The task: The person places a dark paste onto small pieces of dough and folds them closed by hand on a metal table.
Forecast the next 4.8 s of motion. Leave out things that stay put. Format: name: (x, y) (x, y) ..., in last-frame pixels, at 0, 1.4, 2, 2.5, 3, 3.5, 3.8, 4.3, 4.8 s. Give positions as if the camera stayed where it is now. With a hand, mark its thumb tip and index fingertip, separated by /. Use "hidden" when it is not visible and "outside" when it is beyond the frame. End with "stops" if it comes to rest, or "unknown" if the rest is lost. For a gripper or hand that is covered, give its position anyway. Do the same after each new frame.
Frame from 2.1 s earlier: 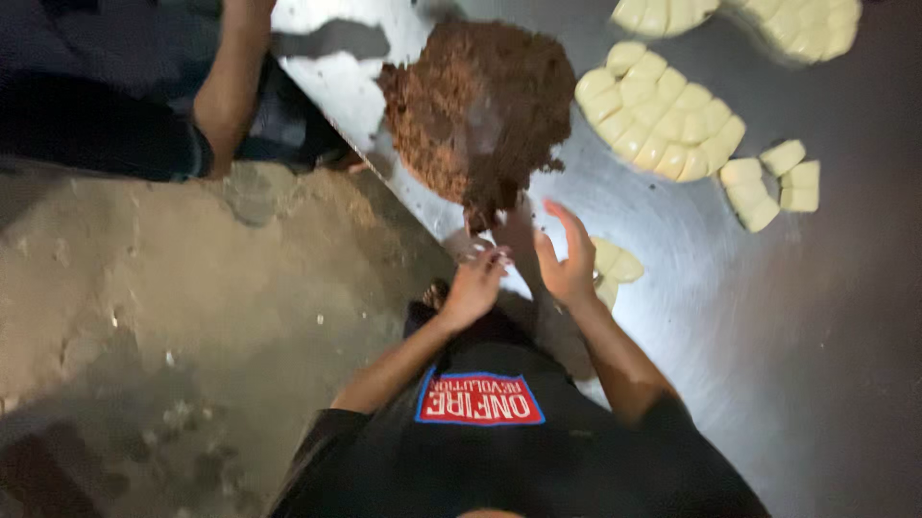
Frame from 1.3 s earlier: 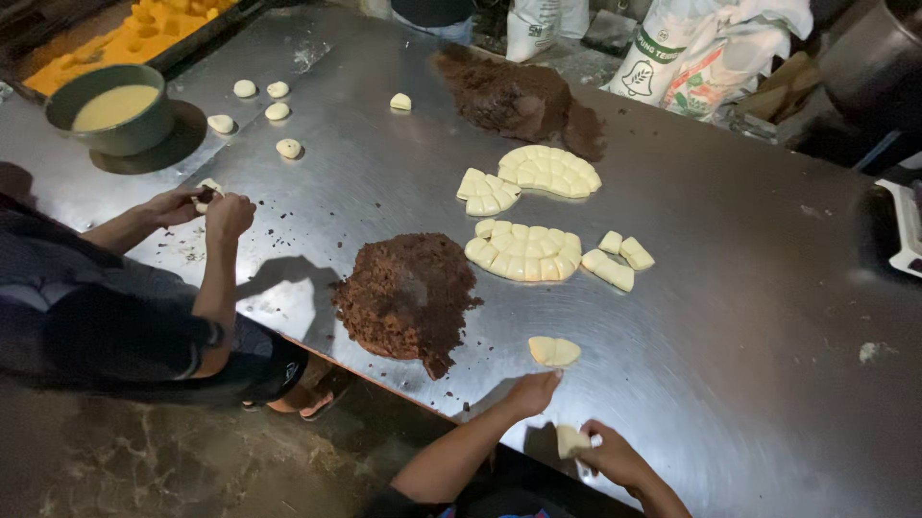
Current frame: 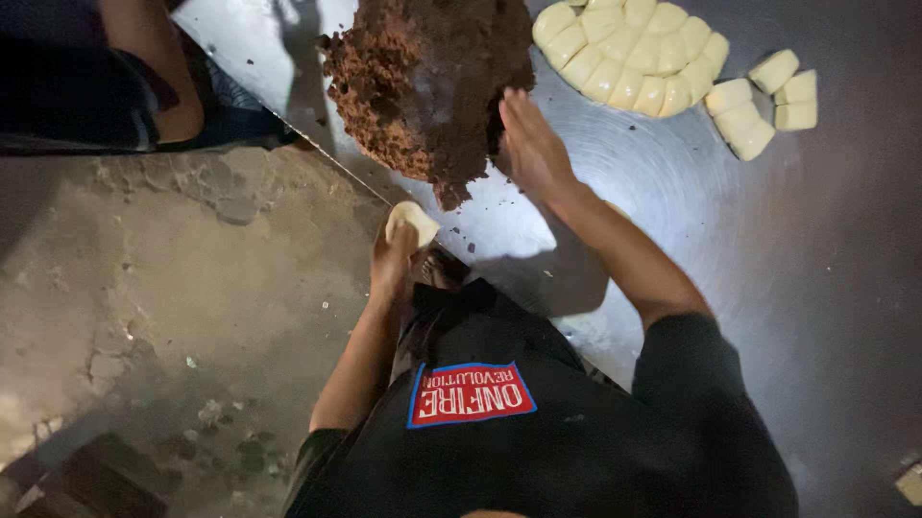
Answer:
pale dough piece: (412, 224) (435, 199) (435, 194) (448, 220) (432, 247) (441, 288) (434, 263) (475, 222) (523, 204)
left hand: (404, 226)/(398, 216) (411, 194)/(446, 180) (413, 196)/(441, 184) (447, 225)/(432, 195) (426, 240)/(401, 213) (425, 255)/(431, 255) (399, 195)/(443, 206) (482, 176)/(514, 193) (440, 206)/(452, 212)
right hand: (512, 134)/(503, 104) (492, 191)/(491, 174) (439, 227)/(441, 206) (470, 221)/(489, 203) (465, 249)/(458, 215) (451, 281)/(464, 264) (438, 285)/(447, 261) (477, 260)/(473, 235) (541, 170)/(539, 169)

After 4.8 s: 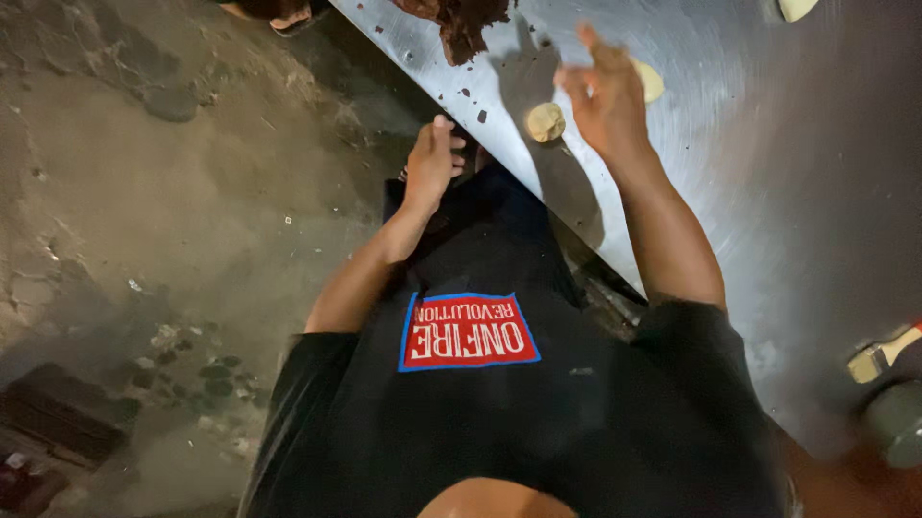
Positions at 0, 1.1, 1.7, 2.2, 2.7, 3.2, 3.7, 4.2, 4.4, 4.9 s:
pale dough piece: (650, 82) (650, 82) (650, 82) (650, 82) (656, 147) (663, 149) (515, 108) (388, 125) (368, 131) (410, 97)
lump of dark brown paste: hidden hidden hidden hidden hidden hidden hidden (446, 45) (438, 49) (470, 71)
left hand: (441, 120)/(453, 127) (441, 139)/(448, 131) (421, 137)/(429, 127) (509, 134)/(510, 116) (645, 167)/(653, 123) (662, 90)/(667, 113) (455, 59)/(494, 66) (371, 112)/(390, 102) (344, 124)/(364, 110) (368, 80)/(405, 70)

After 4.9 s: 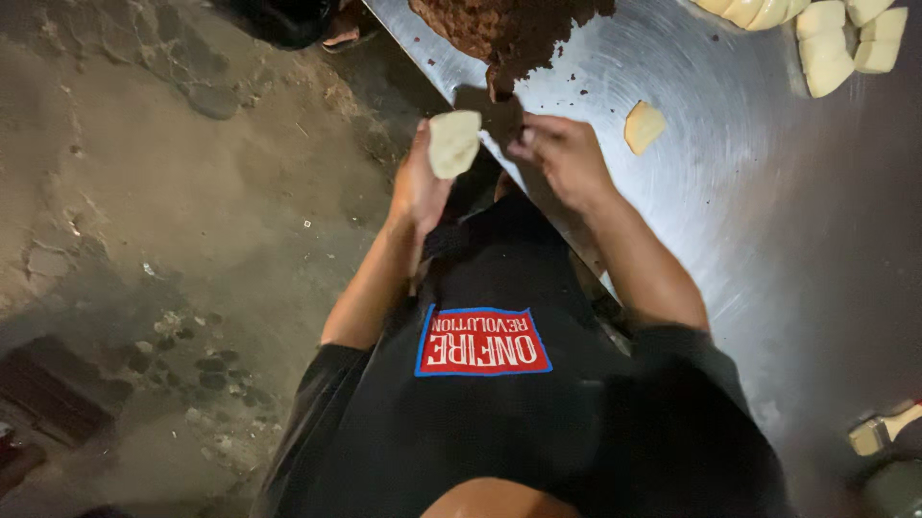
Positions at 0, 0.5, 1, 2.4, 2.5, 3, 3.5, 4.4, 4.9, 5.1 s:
pale dough piece: (454, 142) (502, 136) (499, 124) (531, 235) (521, 228) (532, 218) (572, 160) (580, 153) (580, 153) (570, 184)
left hand: (420, 125)/(452, 119) (488, 128)/(504, 103) (459, 104)/(512, 108) (507, 207)/(518, 198) (488, 192)/(504, 191) (508, 130)/(539, 173) (535, 126)/(554, 145) (452, 158)/(469, 157) (439, 162)/(462, 158) (425, 152)/(446, 149)
right hand: (526, 129)/(518, 116) (548, 134)/(548, 114) (493, 169)/(502, 152) (547, 253)/(560, 218) (532, 231)/(549, 210) (544, 242)/(559, 191) (580, 165)/(581, 162) (590, 79)/(599, 78) (578, 152)/(590, 112) (578, 187)/(579, 169)

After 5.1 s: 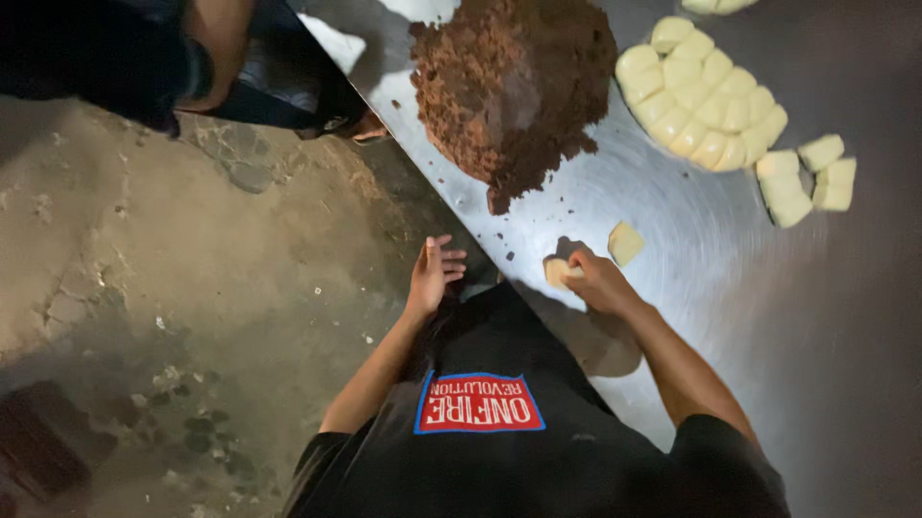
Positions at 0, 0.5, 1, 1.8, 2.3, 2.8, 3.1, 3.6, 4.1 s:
pale dough piece: (625, 243) (625, 243) (579, 267) (500, 201) (413, 236) (462, 210) (485, 194) (484, 198) (495, 221)
lump of dark brown paste: hidden hidden hidden hidden (495, 184) (511, 207) (490, 205) (482, 192) (485, 217)
left hand: (432, 240)/(450, 237) (436, 239)/(446, 232) (482, 238)/(485, 227) (472, 201)/(494, 194) (395, 230)/(407, 222) (433, 197)/(459, 184) (471, 196)/(485, 176) (444, 196)/(451, 172) (473, 220)/(467, 187)
right hand: (568, 274)/(568, 259) (525, 166)/(541, 118) (578, 264)/(595, 249) (497, 260)/(489, 235) (498, 192)/(498, 169) (524, 211)/(518, 205) (490, 222)/(497, 214) (535, 202)/(527, 202) (496, 258)/(494, 251)

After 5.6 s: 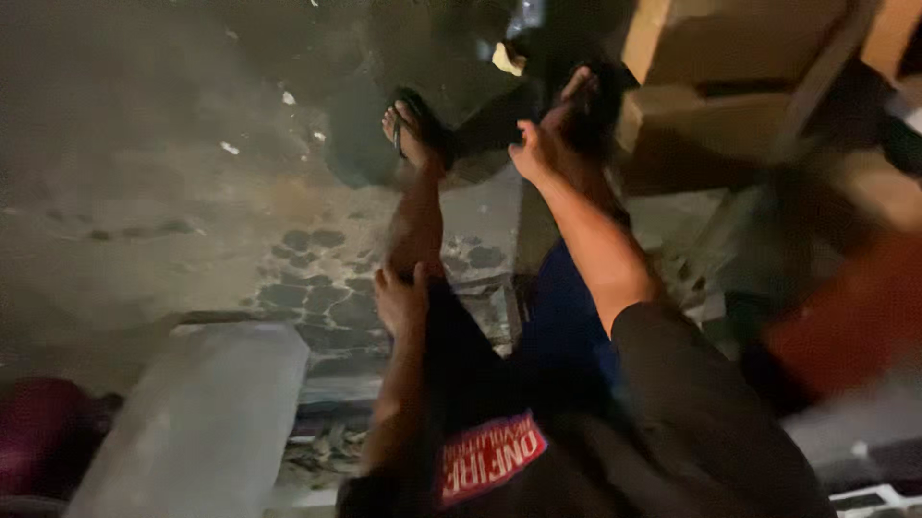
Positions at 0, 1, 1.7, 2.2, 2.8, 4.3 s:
pale dough piece: (507, 59) (489, 297) outside outside outside outside
left hand: (420, 262)/(383, 256) (471, 308)/(483, 288) unknown
right hand: (506, 145)/(517, 111) (499, 317)/(492, 301) unknown

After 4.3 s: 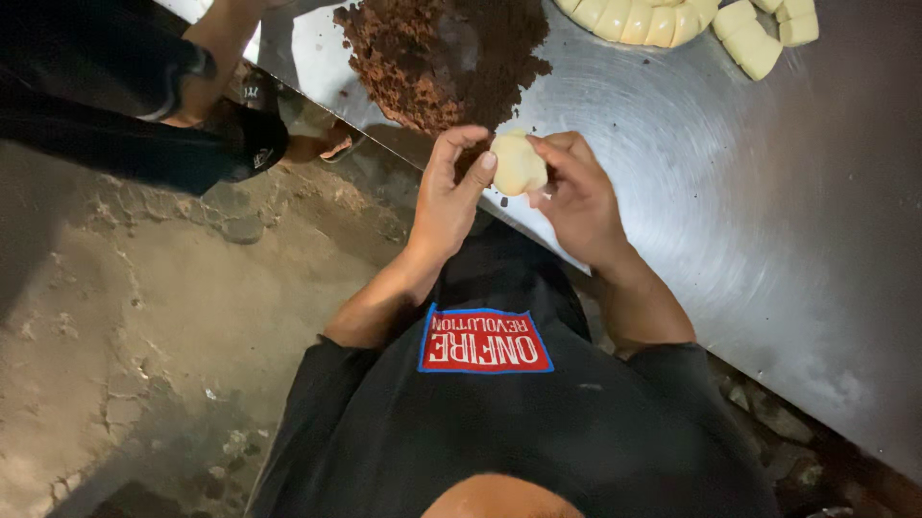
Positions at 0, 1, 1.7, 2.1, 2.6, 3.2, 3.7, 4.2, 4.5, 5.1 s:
pale dough piece: (516, 164) (504, 191) (525, 186) (572, 182) (576, 191) (579, 199) (566, 196) outside hidden hidden
left hand: (492, 157)/(486, 132) (478, 124)/(505, 153) (525, 138)/(538, 177) (554, 157)/(561, 182) (501, 187)/(505, 193) (474, 193)/(485, 197) (447, 183)/(458, 187) (437, 186)/(439, 182) (448, 185)/(450, 180) (454, 182)/(451, 177)
right hand: (532, 180)/(532, 153) (507, 202)/(512, 164) (533, 190)/(539, 173) (586, 185)/(580, 177) (573, 123)/(600, 99) (569, 137)/(596, 107) (572, 204)/(578, 192) (429, 30)/outside (647, 33)/(662, 8) (758, 33)/(765, 42)

